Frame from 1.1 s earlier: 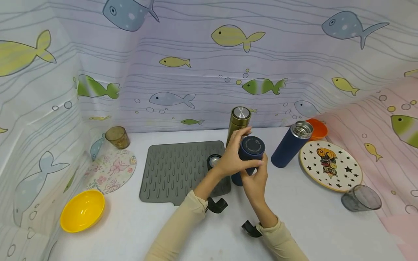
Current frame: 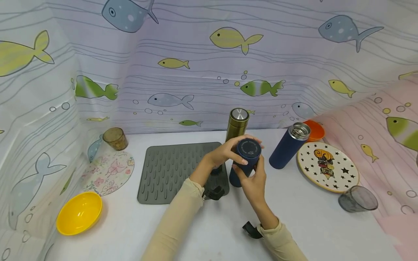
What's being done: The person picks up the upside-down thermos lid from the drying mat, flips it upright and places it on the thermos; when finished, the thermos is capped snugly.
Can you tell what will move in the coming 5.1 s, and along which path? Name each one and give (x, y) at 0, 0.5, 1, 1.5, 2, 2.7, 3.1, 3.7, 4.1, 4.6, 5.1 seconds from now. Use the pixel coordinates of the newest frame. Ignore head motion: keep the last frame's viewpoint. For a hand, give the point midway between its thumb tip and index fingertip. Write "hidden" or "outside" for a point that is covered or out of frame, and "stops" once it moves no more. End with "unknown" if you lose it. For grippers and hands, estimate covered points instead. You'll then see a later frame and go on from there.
navy thermos body: (240, 170) (240, 172) (257, 152) (257, 140) (259, 136) stops
dark navy thermos lid: (249, 150) (250, 150) (264, 132) (265, 120) stops
steel-topped blue thermos lid: (216, 170) (216, 170) (216, 170) (213, 165) (211, 164) (213, 170) (221, 165) (222, 166) (223, 166) (235, 153) (236, 148)
left hand: (251, 150) (252, 150) (221, 153) (208, 163) (212, 164) (215, 171) (211, 162) (219, 166) (223, 167) (232, 154) (234, 146)
right hand: (241, 158) (241, 157) (254, 139) (257, 127) (251, 147) (218, 171) (222, 170) (224, 172) (229, 167) (296, 138) (281, 140)

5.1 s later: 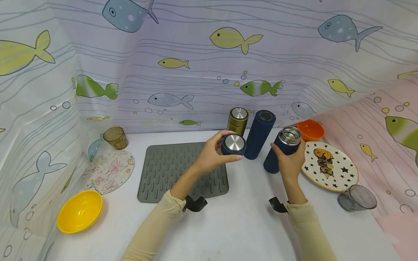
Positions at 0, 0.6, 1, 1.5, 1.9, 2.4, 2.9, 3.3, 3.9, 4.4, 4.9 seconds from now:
steel-topped blue thermos lid: (234, 145) (243, 139) (253, 144) stops
blue thermos body with steel rim: (281, 151) (246, 166) (245, 169) stops
left hand: (234, 146) (243, 139) (253, 142) (253, 146) (253, 145) stops
right hand: (281, 139) (246, 151) (244, 154) stops

